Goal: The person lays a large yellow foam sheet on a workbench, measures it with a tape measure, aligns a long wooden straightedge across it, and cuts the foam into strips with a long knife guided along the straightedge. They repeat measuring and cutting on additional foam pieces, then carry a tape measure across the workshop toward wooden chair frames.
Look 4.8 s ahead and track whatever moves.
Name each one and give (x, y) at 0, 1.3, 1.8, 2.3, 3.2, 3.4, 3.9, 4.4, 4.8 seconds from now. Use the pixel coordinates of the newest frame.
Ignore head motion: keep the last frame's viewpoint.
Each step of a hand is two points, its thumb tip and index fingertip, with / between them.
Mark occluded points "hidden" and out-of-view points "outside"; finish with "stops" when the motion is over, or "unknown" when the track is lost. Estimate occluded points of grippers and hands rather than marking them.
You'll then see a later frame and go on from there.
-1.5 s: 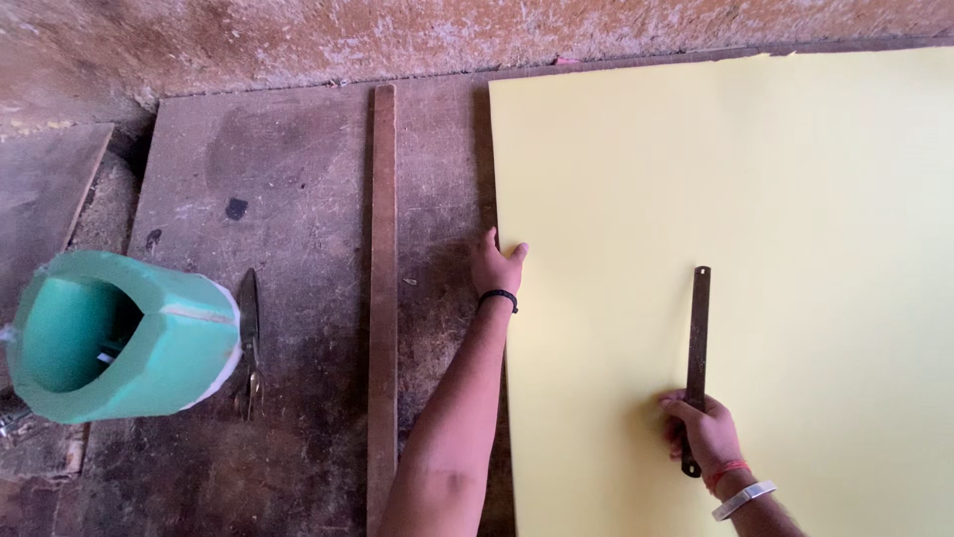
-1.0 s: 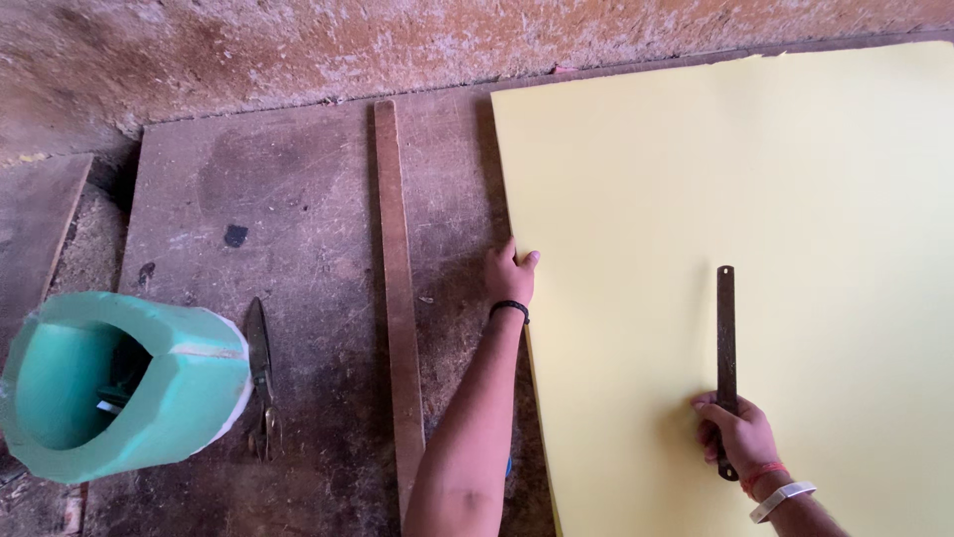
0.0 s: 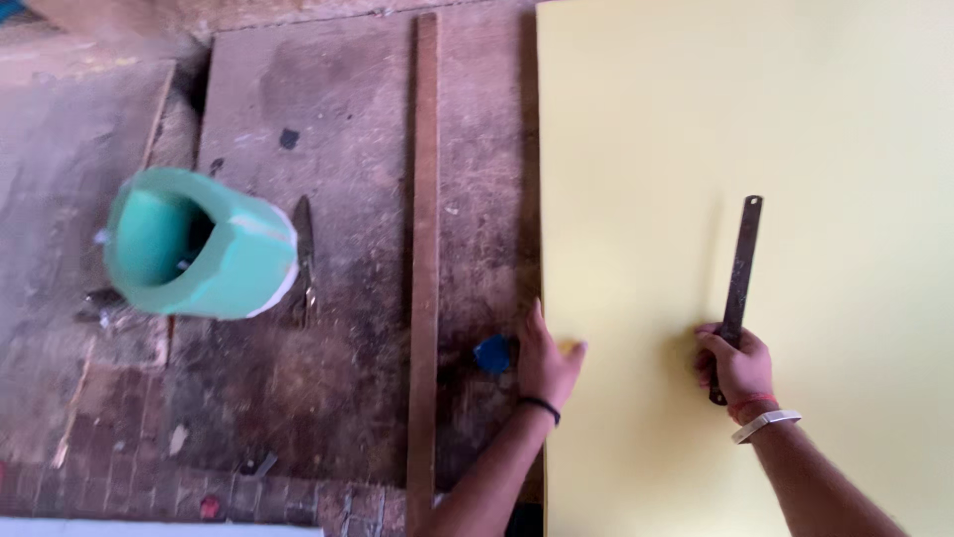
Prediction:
long flat metal knife blade: (736, 298) outside outside (828, 373) (682, 344) (661, 347) (617, 331) (627, 312) (673, 329)
blue tape measure: (492, 355) (492, 355) (492, 355) (492, 355) (504, 348) (499, 370) (486, 428) (534, 359) (641, 425)
left hand: (583, 342)/(532, 297) outside/(864, 479) outside/(851, 472) outside/(817, 459) (518, 365)/(514, 332) (516, 350)/(520, 323) (476, 456)/(489, 410) (539, 374)/(535, 344) (659, 397)/(639, 373)
right hand: (711, 330)/(707, 332) outside outside (819, 432)/(810, 411) (674, 390)/(667, 378) (649, 390)/(643, 378) (611, 368)/(606, 368) (616, 359)/(607, 356) (661, 377)/(657, 378)

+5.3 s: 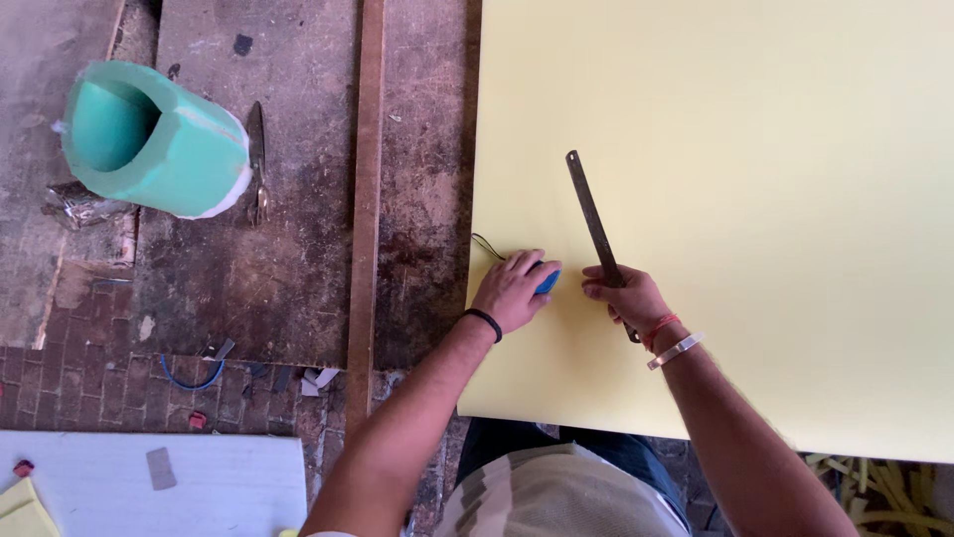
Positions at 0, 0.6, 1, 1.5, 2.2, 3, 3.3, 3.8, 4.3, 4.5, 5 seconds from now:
long flat metal knife blade: (602, 246) (687, 195) (856, 177) (844, 181) (865, 208) (840, 316) (836, 328) (850, 350) (836, 199) (828, 167) (815, 167)
blue tape measure: (543, 279) (519, 232) (448, 212) (445, 214) (455, 213) (453, 217) (454, 217) (453, 218) (442, 122) (454, 59) (460, 51)
left hand: (545, 303)/(554, 264) (538, 233)/(524, 217) (461, 212)/(462, 209) (458, 213)/(459, 211) (467, 215)/(466, 212) (461, 224)/(459, 220) (463, 224)/(460, 218) (459, 225)/(457, 220) (454, 135)/(453, 130) (464, 78)/(465, 78) (470, 74)/(469, 74)
right hand: (586, 289)/(585, 277) (662, 236)/(667, 238) (788, 221)/(797, 222) (794, 223)/(807, 223) (851, 230)/(839, 239) (843, 349)/(849, 335) (839, 355)/(843, 346) (855, 377)/(857, 363) (834, 234)/(837, 220) (816, 199)/(822, 191) (805, 202)/(812, 193)

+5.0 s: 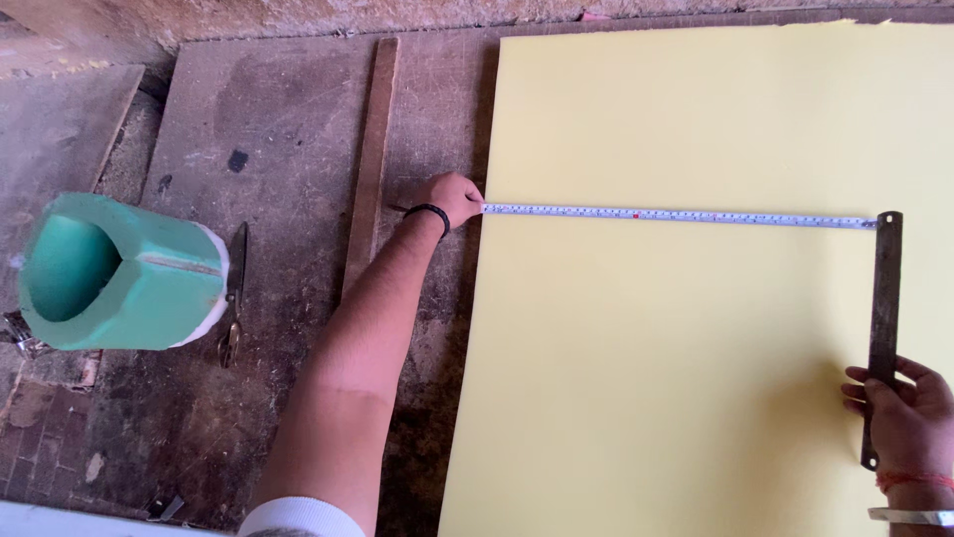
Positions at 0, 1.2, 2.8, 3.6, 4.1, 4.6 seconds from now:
long flat metal knife blade: (882, 337) (910, 321) outside (493, 523) outside outside
blue tape measure: (468, 201) (456, 209) hidden (452, 331) stops
long wooden straightedge: (362, 231) (362, 231) hidden (366, 407) (451, 460) outside
left hand: (480, 208)/(480, 206) (473, 218)/(470, 212) (654, 417)/(642, 377) outside/(355, 519) outside outside
right hand: (872, 379)/(881, 367) (915, 372)/(918, 350) outside outside outside outside

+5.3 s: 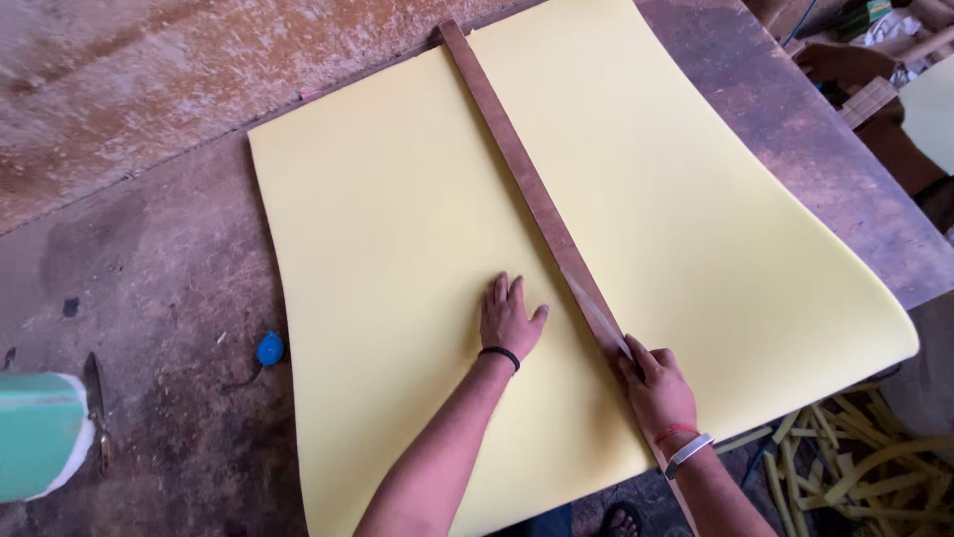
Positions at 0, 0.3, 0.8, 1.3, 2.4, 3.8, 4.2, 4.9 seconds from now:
long flat metal knife blade: (614, 337) (586, 339) (570, 359) (587, 353) (563, 363) (524, 108) (532, 110) (535, 109)
long wooden straightedge: (559, 246) (547, 239) (537, 254) (553, 274) (524, 237) (528, 243) (525, 230) (531, 238)
left hand: (541, 305)/(520, 276) (520, 254)/(508, 227) (550, 252)/(510, 214) (548, 248)/(519, 212) (543, 231)/(499, 189) (514, 227)/(504, 189) (536, 232)/(500, 182) (535, 230)/(503, 183)
right hand: (621, 365)/(628, 341) (597, 379)/(615, 337) (577, 385)/(598, 339) (591, 380)/(609, 341) (577, 396)/(600, 363) (515, 149)/(534, 147) stops

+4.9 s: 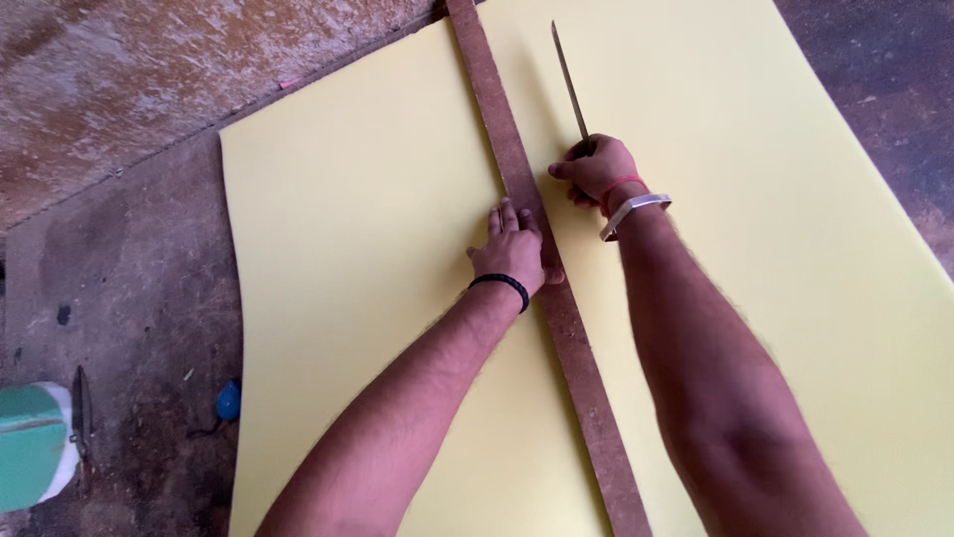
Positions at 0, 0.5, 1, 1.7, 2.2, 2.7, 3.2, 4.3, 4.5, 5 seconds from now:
long flat metal knife blade: (577, 107) (663, 307) (650, 280) (603, 427) (595, 422) (585, 434) (595, 437) stops
long wooden straightedge: (555, 286) (563, 326) (578, 349) (585, 377) (583, 374) (578, 370) (572, 358) (557, 302) stops
left hand: (560, 280)/(524, 209) (556, 272)/(521, 198) (563, 452)/(539, 391) (524, 534)/(521, 478) (514, 531)/(512, 475) (513, 528)/(509, 472) (513, 438)/(499, 395) (566, 262)/(521, 203) (565, 261)/(519, 203) (572, 260)/(525, 197)
right hand: (552, 165)/(568, 165) (621, 376)/(670, 353) (615, 342)/(669, 314) (604, 496)/(635, 452) (601, 490)/(630, 448) (591, 495)/(624, 452) (588, 487)/(626, 442) (590, 480)/(627, 430) stops

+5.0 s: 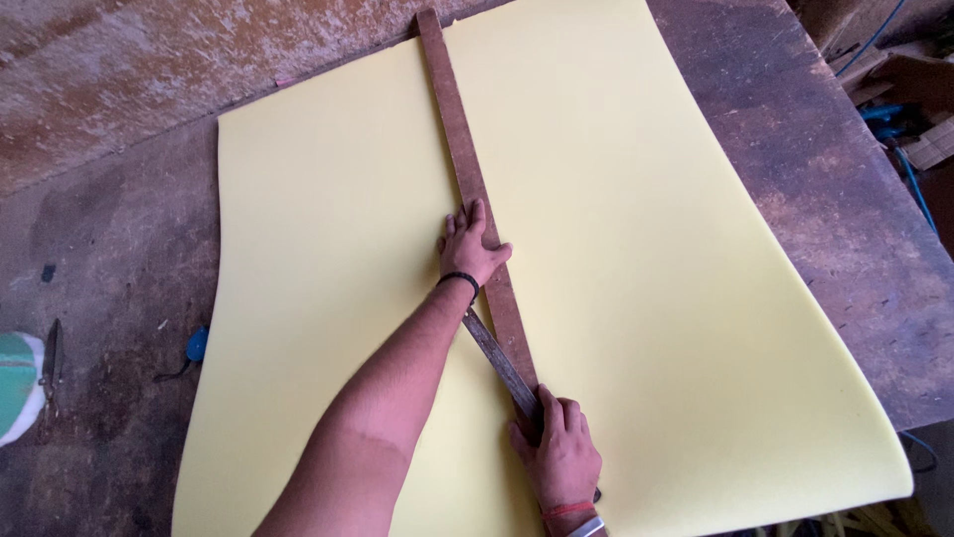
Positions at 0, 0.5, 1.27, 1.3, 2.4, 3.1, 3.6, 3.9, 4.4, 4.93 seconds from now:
large yellow foam sheet: (499, 261) (499, 261) (455, 249) (452, 247) (513, 248) stops
long flat metal knife blade: (520, 389) (520, 365) (564, 348) (551, 340) (519, 225) (488, 99) (473, 101) (476, 107) (492, 168) (551, 383)
long wooden straightedge: (496, 276) (500, 289) (488, 224) stops
left hand: (512, 247)/(476, 193) (441, 459)/(418, 410) (303, 310)/(255, 302) (303, 302)/(255, 294) (462, 285)/(443, 231) (505, 287)/(483, 208) (505, 292)/(487, 214) (509, 293)/(487, 214) (503, 283)/(490, 228) (502, 275)/(488, 206)
right hand: (513, 426)/(547, 383) (514, 414)/(540, 371) (549, 378)/(571, 366) (539, 371)/(560, 360) (515, 304)/(519, 291) (499, 130)/(501, 104) (481, 128)/(476, 101) (482, 129)/(475, 107) (497, 194)/(493, 164) (558, 418)/(547, 376)

